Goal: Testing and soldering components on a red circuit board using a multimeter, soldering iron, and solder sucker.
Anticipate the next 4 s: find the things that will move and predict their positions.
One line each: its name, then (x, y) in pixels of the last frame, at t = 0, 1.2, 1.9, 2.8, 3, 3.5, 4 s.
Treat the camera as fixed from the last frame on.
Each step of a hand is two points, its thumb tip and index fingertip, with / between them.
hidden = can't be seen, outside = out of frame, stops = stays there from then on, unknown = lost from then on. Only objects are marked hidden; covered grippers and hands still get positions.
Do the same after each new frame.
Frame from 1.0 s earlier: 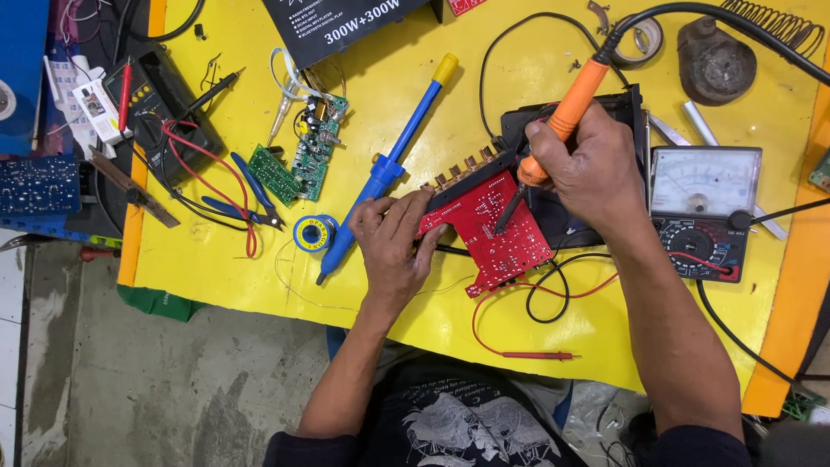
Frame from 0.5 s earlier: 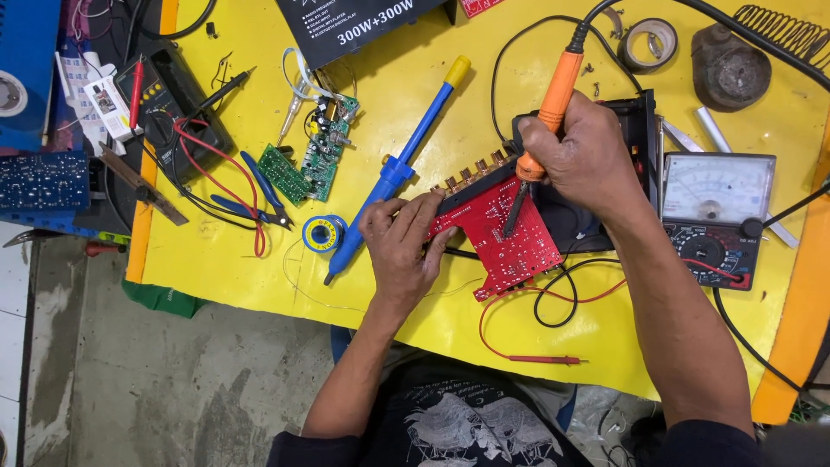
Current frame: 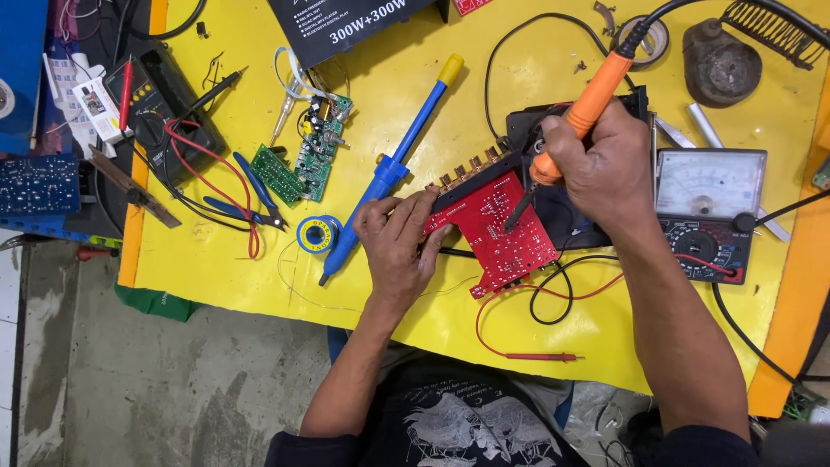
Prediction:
orange soldering iron: (575, 126) (500, 129) (507, 127) (627, 184) (633, 274) (583, 332) (579, 329)
right hand: (561, 120)/(565, 134) (480, 125)/(505, 135) (487, 125)/(509, 137) (612, 171)/(614, 173) (612, 269)/(635, 258) (568, 330)/(583, 316) (564, 325)/(580, 313)

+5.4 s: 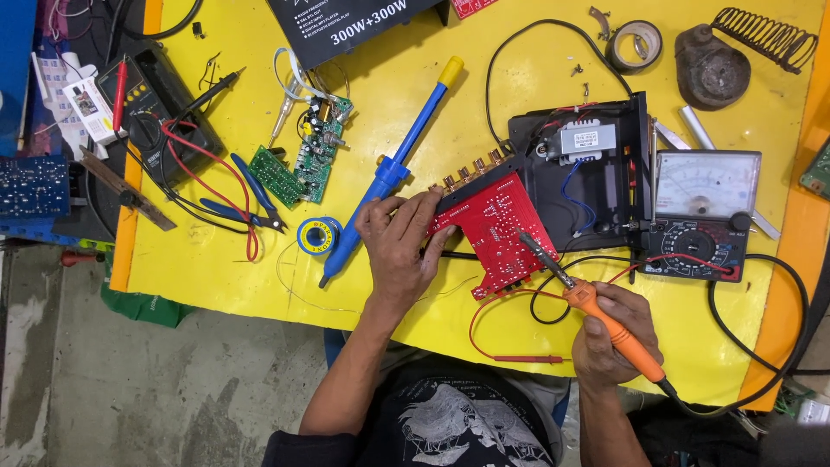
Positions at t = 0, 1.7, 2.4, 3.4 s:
orange soldering iron: (603, 318) outside outside outside
left hand: (455, 225)/(434, 191) (446, 282)/(438, 262) (493, 322)/(482, 300) (504, 297)/(484, 280)
right hand: (596, 316)/(606, 305) outside outside (522, 341)/(527, 336)

